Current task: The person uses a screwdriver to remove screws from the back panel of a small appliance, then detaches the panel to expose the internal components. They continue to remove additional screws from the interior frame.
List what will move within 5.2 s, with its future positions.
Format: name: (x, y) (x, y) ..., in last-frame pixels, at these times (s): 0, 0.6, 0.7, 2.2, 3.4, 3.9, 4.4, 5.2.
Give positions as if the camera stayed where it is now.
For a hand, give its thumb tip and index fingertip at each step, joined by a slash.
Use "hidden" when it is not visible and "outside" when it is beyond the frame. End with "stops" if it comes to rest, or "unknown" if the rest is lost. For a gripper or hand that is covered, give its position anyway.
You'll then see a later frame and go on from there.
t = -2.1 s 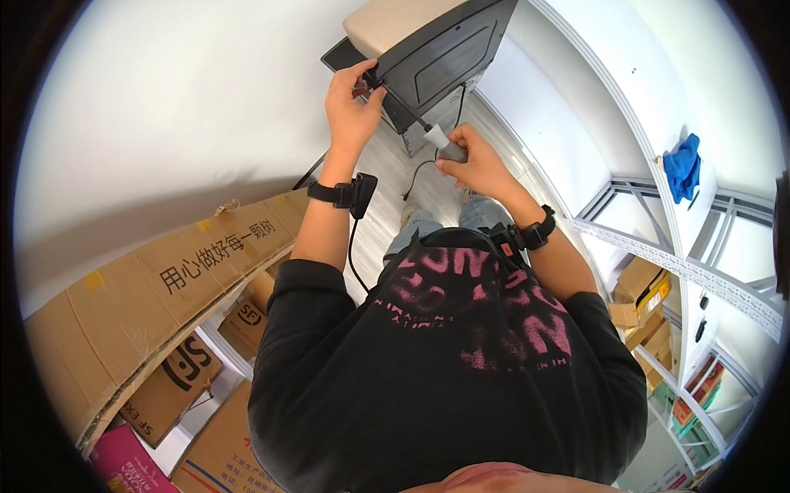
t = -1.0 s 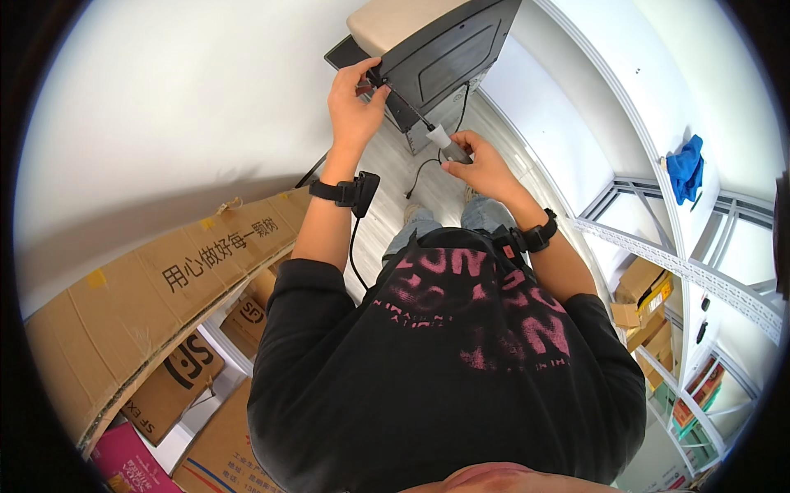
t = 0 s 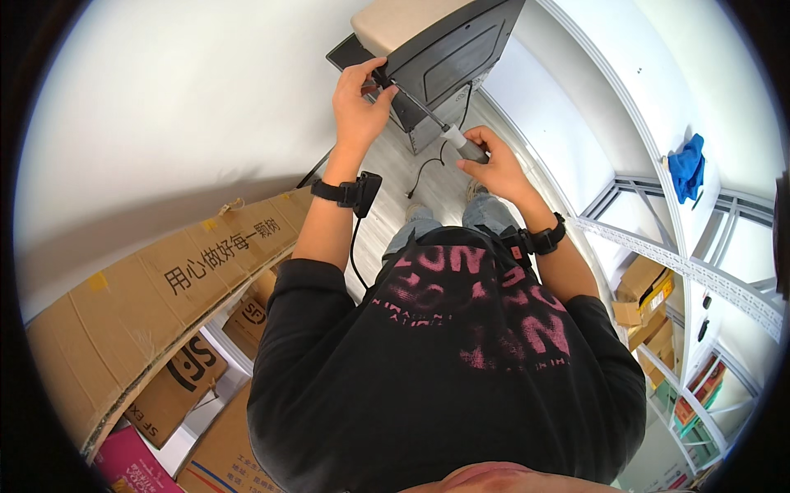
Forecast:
gray-handled screwdriver: (453, 136) (525, 160) (533, 155) (604, 125) (440, 157) (440, 157) (446, 161) (524, 166)
small silver screw: (394, 83) (494, 95) (507, 89) (640, 77) stops
small silver screw: hidden hidden hidden hidden (399, 115) (399, 115) (399, 115) (495, 114)
left hand: (394, 90)/(386, 61) (489, 95)/(491, 92) (502, 90)/(504, 88) (573, 83)/(572, 79) (396, 117)/(386, 105) (396, 115)/(387, 105) (399, 117)/(387, 105) (494, 106)/(504, 115)
right hand: (460, 163)/(465, 140) (525, 190)/(531, 166) (532, 184)/(540, 162) (609, 147)/(605, 129) (455, 178)/(451, 163) (453, 178)/(451, 163) (460, 181)/(457, 166) (536, 193)/(535, 174)

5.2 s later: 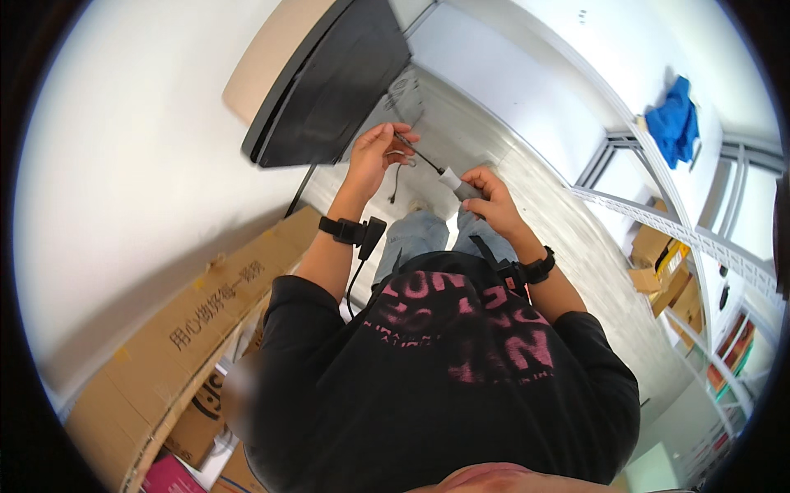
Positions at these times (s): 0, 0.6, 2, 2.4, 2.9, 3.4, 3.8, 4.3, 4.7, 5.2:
gray-handled screwdriver: (448, 176) (579, 145) (390, 188) (373, 193) stops
small silver screw: (394, 133) (557, 13) (579, 18) hidden hidden hidden hidden hidden hidden hidden
left hand: (390, 124)/(409, 128) (553, 15)/(552, 15) (332, 170)/(324, 166) (330, 161)/(324, 157) (330, 159)/(323, 155) (329, 159)/(323, 155) (329, 159)/(323, 155) (331, 161)/(322, 154) (331, 162)/(321, 153) (355, 176)/(359, 179)
right hand: (467, 204)/(464, 182) (582, 170)/(584, 155) (409, 207)/(406, 190) (391, 212)/(386, 196) (389, 210)/(385, 196) (390, 208)/(385, 195) (390, 207)/(385, 195) (390, 208)/(384, 196) (388, 208)/(385, 193) (388, 205)/(383, 190)

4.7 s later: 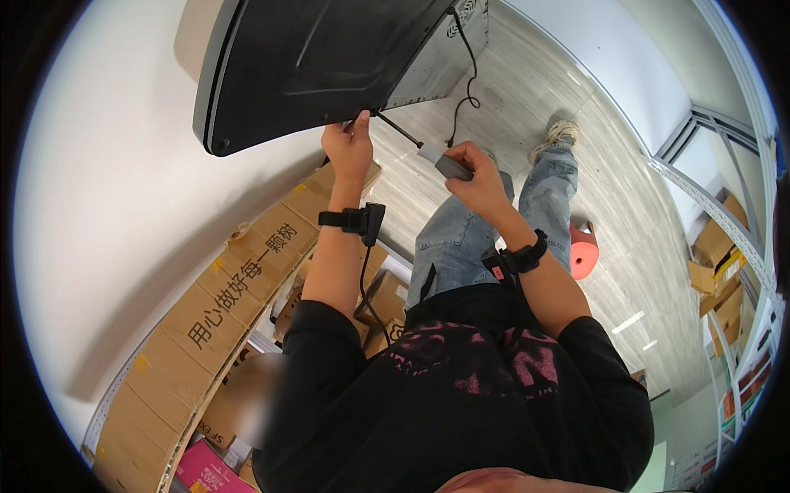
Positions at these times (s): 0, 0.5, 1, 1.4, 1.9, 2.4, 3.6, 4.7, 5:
left hand: (368, 112)/(354, 100) (404, 130)/(409, 133) (400, 127)/(408, 130) (398, 124)/(408, 128) (395, 122)/(403, 123) (368, 117)/(356, 114) (373, 120)/(357, 115) (385, 115)/(387, 121) (384, 116)/(387, 119)

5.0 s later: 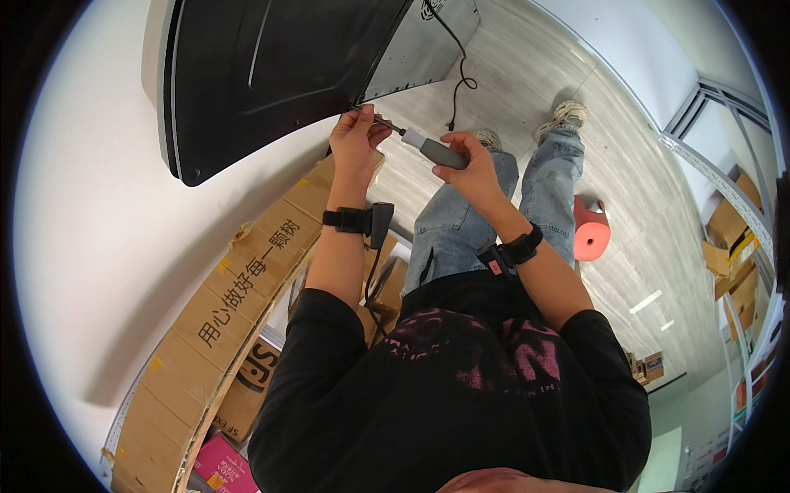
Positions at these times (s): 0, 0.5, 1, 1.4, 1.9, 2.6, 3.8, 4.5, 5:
gray-handled screwdriver: (412, 138) (413, 139) (416, 140) (441, 144) (613, 109) (689, 86) outside outside outside
small silver screw: (359, 106) (359, 106) (359, 106) (373, 112) (565, 9) hidden hidden hidden hidden
left hand: (366, 108)/(370, 110) (365, 107)/(370, 110) (368, 109)/(373, 105) (369, 109)/(382, 104) outside/(573, 6) unknown
right hand: (439, 162)/(443, 140) (440, 157)/(439, 143) (438, 164)/(437, 145) (467, 167)/(464, 147) (637, 152)/(627, 128) (704, 122)/(696, 105) (549, 29)/(535, 11) (544, 1)/outside outside

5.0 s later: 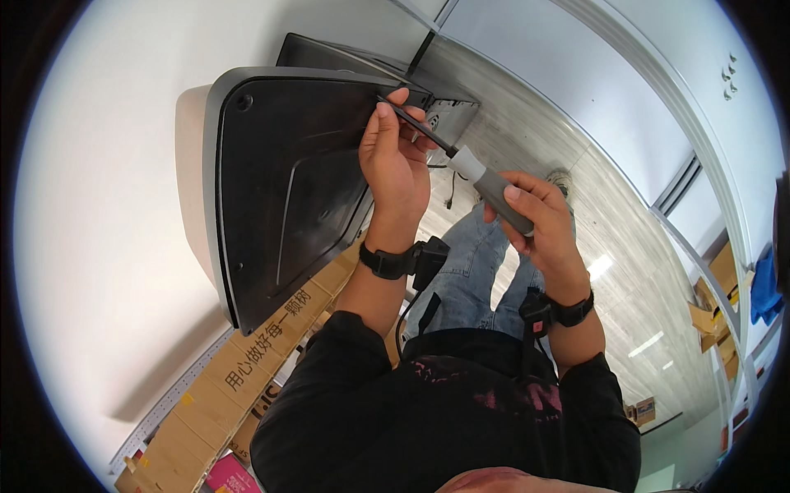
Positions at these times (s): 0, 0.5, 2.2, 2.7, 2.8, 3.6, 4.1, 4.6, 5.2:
right hand: (511, 188)/(487, 184) (503, 204)/(506, 164) (504, 195)/(509, 158) (493, 199)/(508, 159) (496, 201)/(498, 161) (490, 196)/(484, 168) (499, 190)/(492, 170) (494, 202)/(503, 164) (493, 196)/(494, 167)

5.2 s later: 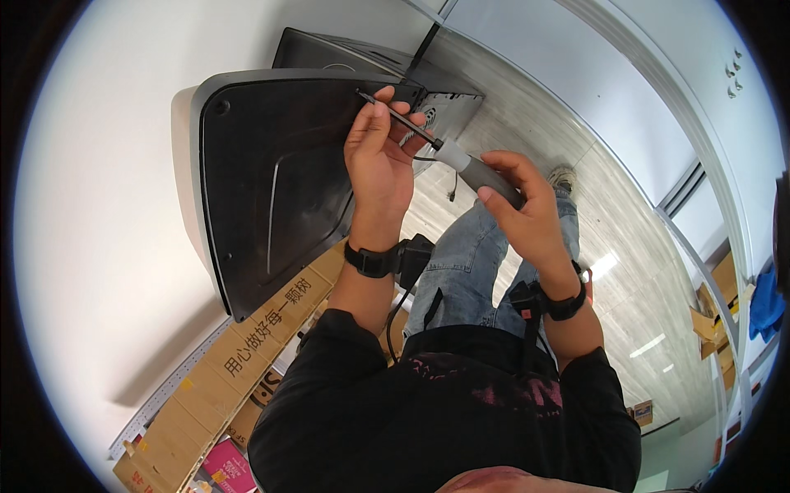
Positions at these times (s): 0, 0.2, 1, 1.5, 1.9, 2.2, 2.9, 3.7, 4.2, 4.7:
gray-handled screwdriver: (452, 154) (452, 153) (458, 151) (467, 155) (521, 178) (627, 214) (646, 217) (513, 158) (473, 153) (474, 146)
small silver screw: (358, 91) (358, 91) (358, 91) (362, 93) (415, 103) (587, 111) (700, 53) (714, 64) stops
left hand: (376, 104)/(389, 90) (378, 104)/(391, 90) (379, 103)/(392, 90) (381, 106)/(396, 90) (396, 101)/(427, 90) (563, 54)/(577, 58) (681, 50)/(694, 46) (425, 117)/(435, 109) (420, 102)/(432, 95) (419, 100)/(429, 92)
right hand: (482, 192)/(484, 162) (480, 195)/(487, 161) (484, 197)/(492, 160) (494, 199)/(501, 165) (541, 225)/(555, 192) (627, 265)/(651, 232) (646, 259)/(663, 234) (538, 187)/(534, 164) (501, 176)/(495, 160) (510, 162)/(495, 153)

